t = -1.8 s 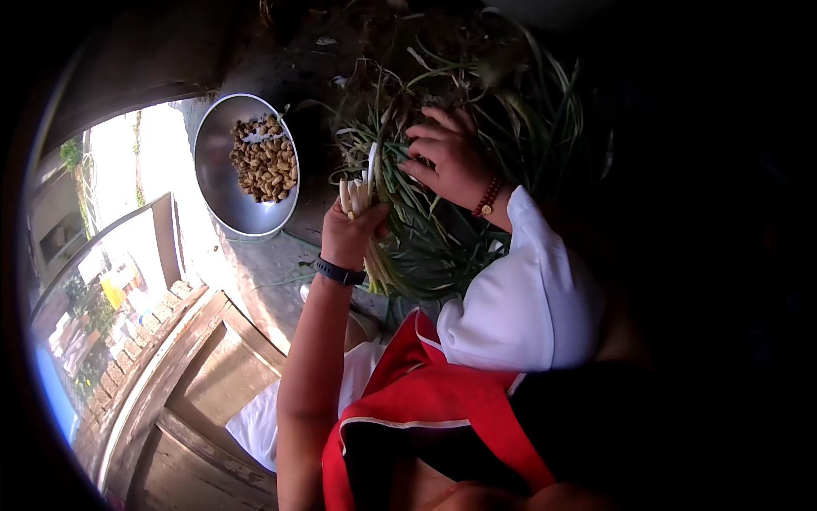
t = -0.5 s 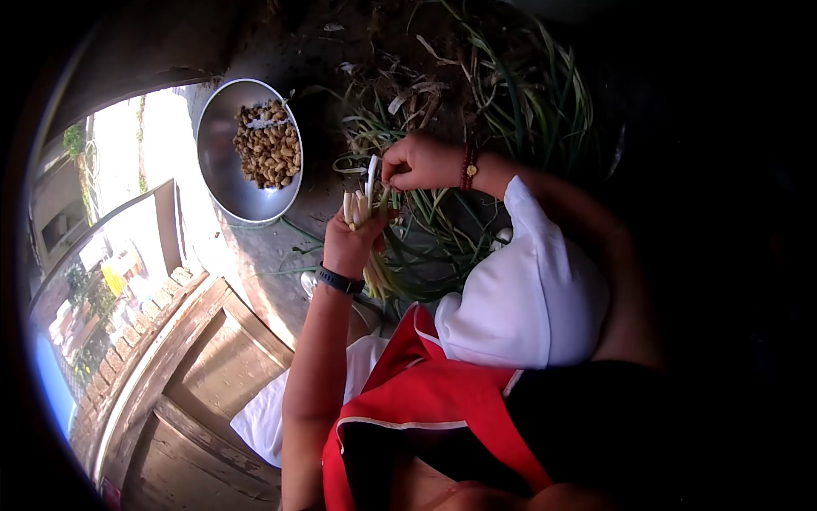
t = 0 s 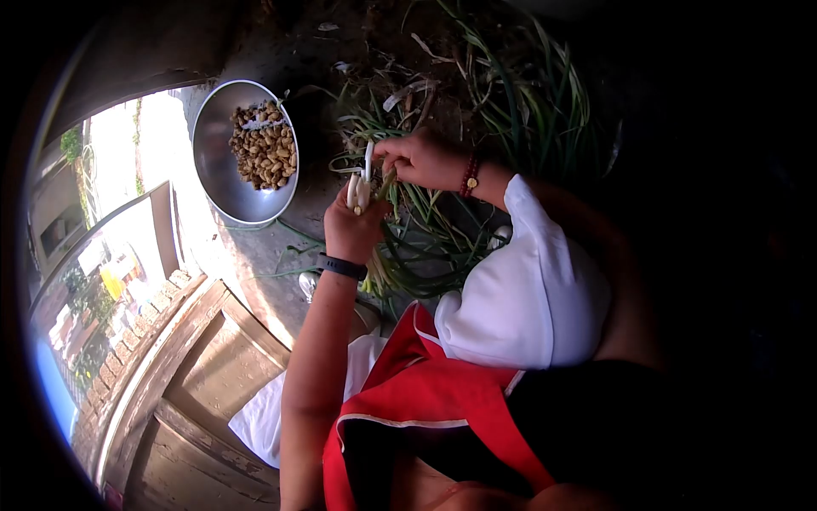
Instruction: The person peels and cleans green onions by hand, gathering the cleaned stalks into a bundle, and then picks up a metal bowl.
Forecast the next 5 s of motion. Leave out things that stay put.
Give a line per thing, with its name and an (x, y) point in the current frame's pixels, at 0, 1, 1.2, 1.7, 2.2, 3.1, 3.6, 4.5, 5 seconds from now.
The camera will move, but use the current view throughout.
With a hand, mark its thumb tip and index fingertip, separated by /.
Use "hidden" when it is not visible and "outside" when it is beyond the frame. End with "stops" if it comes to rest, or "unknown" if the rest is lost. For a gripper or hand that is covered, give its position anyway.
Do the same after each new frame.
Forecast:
left hand: (386, 203)/(376, 194) (389, 214)/(378, 208) (374, 215)/(370, 213) (385, 204)/(389, 197) (390, 204)/(391, 201) (390, 213)/(388, 213) (405, 207)/(398, 203) (396, 198)/(394, 194) (378, 222)/(376, 218)
right hand: (399, 161)/(384, 156) (483, 53)/(491, 55) (538, 23)/(546, 31) (384, 188)/(389, 196) (396, 175)/(405, 185) (583, 36)/(571, 38) (405, 147)/(407, 155) (409, 167)/(410, 177) (496, 74)/(514, 84)

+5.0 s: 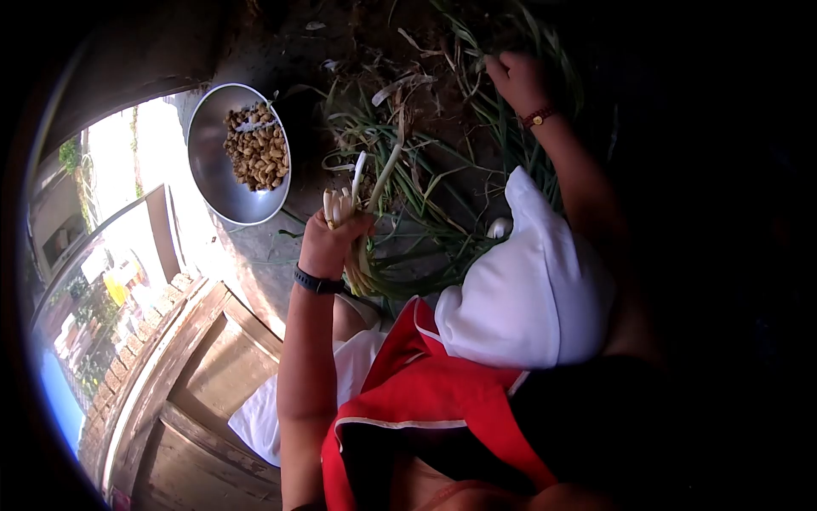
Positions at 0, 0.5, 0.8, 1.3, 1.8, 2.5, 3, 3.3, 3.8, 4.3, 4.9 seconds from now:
bundle of peeled green onions: (356, 253) (370, 238) (372, 233) (361, 235) (350, 234) (368, 223) (373, 216) (379, 216) (333, 211) (328, 215) (382, 197)
green onion with roots: hidden hidden hidden hidden hidden hidden hidden hidden (565, 89) (563, 95) (413, 132)
left hand: (367, 218)/(366, 214) (381, 193)/(380, 189) (384, 180)/(381, 181) (369, 185)/(371, 191) (364, 185)/(368, 185) (371, 165)/(377, 161) (375, 159)/(378, 156) (382, 159)/(386, 156) (327, 163)/(327, 164) (320, 167)/(317, 162) (393, 140)/(388, 133)
right hand: (484, 64)/(503, 73) (385, 154)/(389, 147) (404, 125)/(414, 122) (447, 82)/(453, 75) (410, 155)/(404, 149) (417, 101)/(417, 96) (380, 148)/(380, 149) (389, 144)/(386, 148) (446, 113)/(465, 114) (557, 58)/(566, 59) (417, 115)/(406, 100)

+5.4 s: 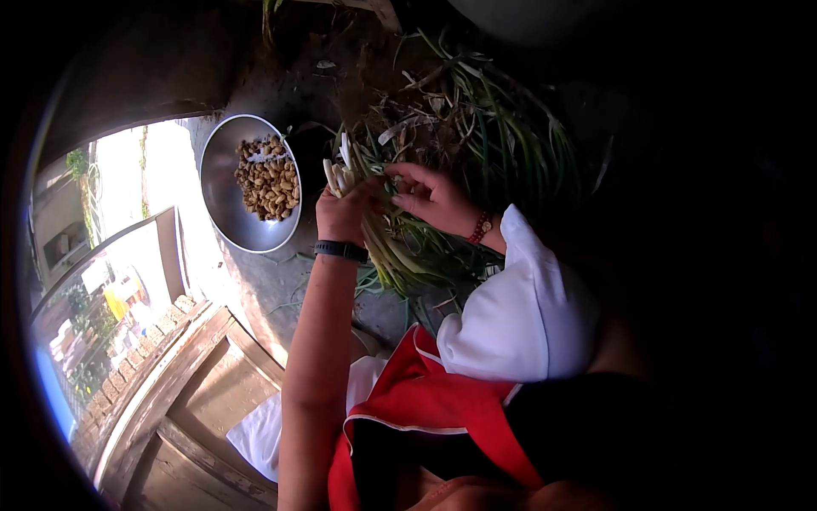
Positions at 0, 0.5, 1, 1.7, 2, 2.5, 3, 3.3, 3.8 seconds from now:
bundle of peeled green onions: (373, 230) (361, 235) (379, 241) (389, 241) (385, 240) (373, 262) (370, 265) (320, 267) (243, 294)
green onion with roots: (383, 194) (366, 200) (390, 187) (391, 203) (390, 196) (393, 210) (393, 201) (406, 75) hidden
left hand: (369, 179)/(367, 173) (366, 185)/(360, 180) (387, 198)/(378, 188) (394, 188)/(384, 181) (388, 191)/(384, 183) (396, 225)/(388, 215) (391, 218)/(386, 208) (309, 207)/(311, 208) (203, 218)/(204, 203)
right hand: (399, 198)/(394, 187) (418, 196)/(417, 188) (405, 193)/(403, 184) (409, 213)/(409, 200) (402, 191)/(401, 175) (535, 69)/(534, 73) (434, 148)/(420, 133) (514, 67)/(524, 58) unknown

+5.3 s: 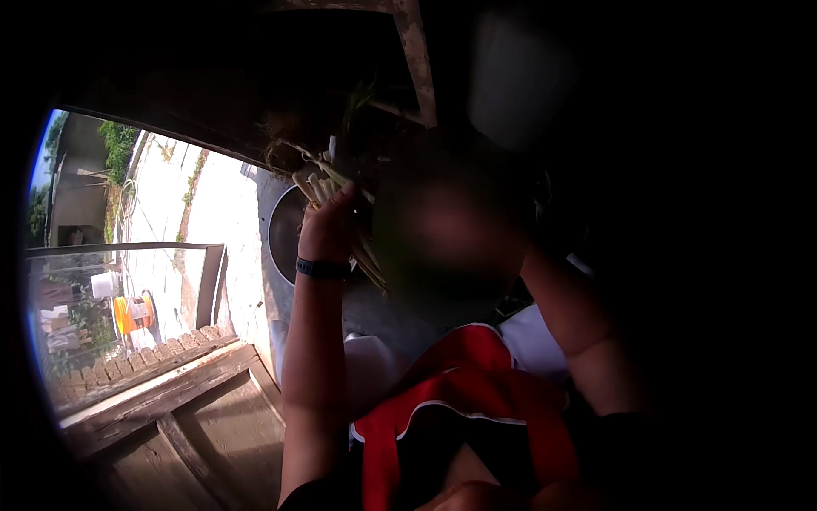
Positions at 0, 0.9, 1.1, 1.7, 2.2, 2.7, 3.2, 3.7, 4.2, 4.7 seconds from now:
bundle of peeled green onions: (355, 240) (306, 229) (303, 232) (381, 268) (386, 270) (385, 274) (386, 271) (393, 274) (407, 269) (387, 276)
green onion with roots: (357, 192) (301, 193) (300, 199) (391, 215) (405, 221) (410, 223) (411, 222) (414, 226) (427, 231) (423, 236)
left hand: (345, 189)/(352, 185) (256, 181)/(268, 177) (256, 186)/(269, 177) (399, 223)/(394, 212) (409, 243)/(406, 227) (408, 248)/(404, 236) (411, 242)/(406, 226) (407, 247)/(402, 237) (416, 260)/(413, 252) (405, 253)/(404, 248)
right hand: (425, 217)/(422, 204) (514, 169)/(516, 172) (519, 183)/(524, 184) (399, 220)/(403, 213) (407, 196)/(426, 207) (407, 199)/(428, 207) (416, 183)/(426, 197) (438, 161)/(446, 156) (474, 148)/(486, 152) (450, 219)/(449, 214)

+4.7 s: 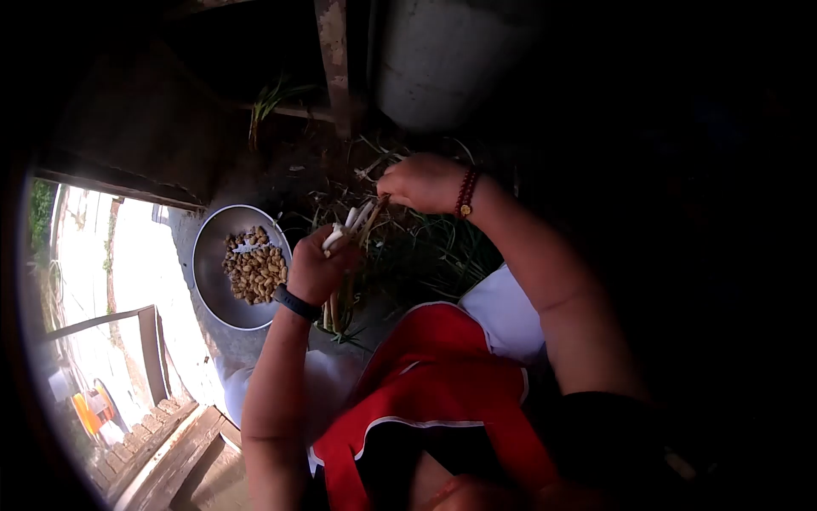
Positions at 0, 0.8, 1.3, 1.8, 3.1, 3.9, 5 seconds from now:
bundle of peeled green onions: (340, 281) (357, 273) (322, 263) (348, 262) (318, 258) stops
green onion with roots: (368, 227) (363, 212) (325, 210) (348, 210) (356, 237) (364, 231) (359, 226)
left hand: (354, 250)/(350, 245) (362, 217)/(360, 217) (317, 210)/(312, 199) (343, 214)/(341, 212) (317, 202)/(310, 195) (311, 198)/(305, 197) (307, 204)/(302, 202)
right hand: (393, 202)/(390, 197) (392, 194)/(391, 189) (367, 193)/(368, 193) (359, 166)/(370, 172) (334, 216)/(339, 208) (332, 206)/(329, 210) (328, 210)/(333, 211)

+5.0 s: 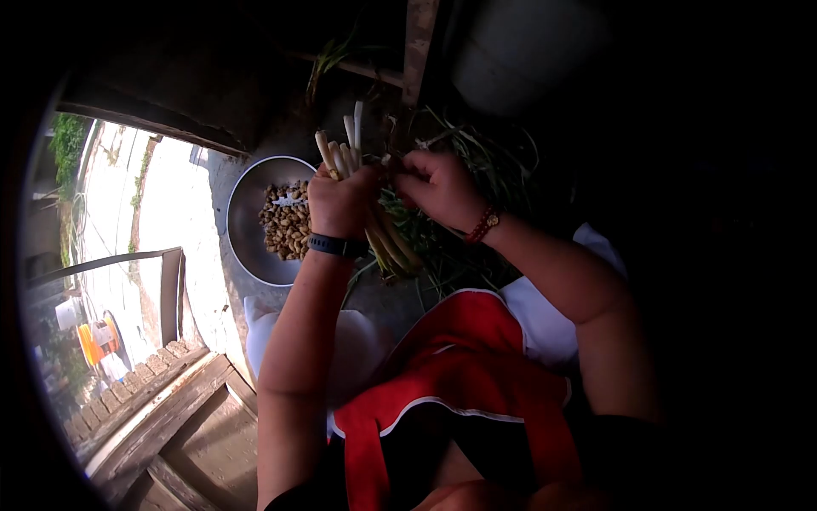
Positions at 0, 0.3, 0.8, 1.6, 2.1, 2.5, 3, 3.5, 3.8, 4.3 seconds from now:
bundle of peeled green onions: (378, 224) (373, 225) (380, 223) (380, 224) (368, 220) (385, 220) (368, 217) (386, 226) (401, 230) (399, 226)
green onion with roots: (428, 202) (437, 204) (430, 195) (424, 167) (457, 144) (434, 163) (445, 158) (442, 182) (434, 188) (424, 183)
left hand: (374, 169)/(368, 165) (368, 160)/(364, 161) (380, 162)/(372, 159) (372, 163)/(366, 159) (357, 159)/(352, 157) (392, 159)/(370, 140) (354, 155)/(347, 154) (392, 168)/(378, 154) (413, 175)/(407, 165) (399, 172)/(398, 165)
right hand: (396, 180)/(400, 181) (403, 165)/(398, 168) (398, 172)/(400, 170) (405, 161)/(408, 159) (440, 126)/(442, 134) (422, 149)/(424, 154) (436, 152)/(436, 156) (425, 162)/(421, 162) (417, 162)/(413, 159) (414, 164)/(414, 161)

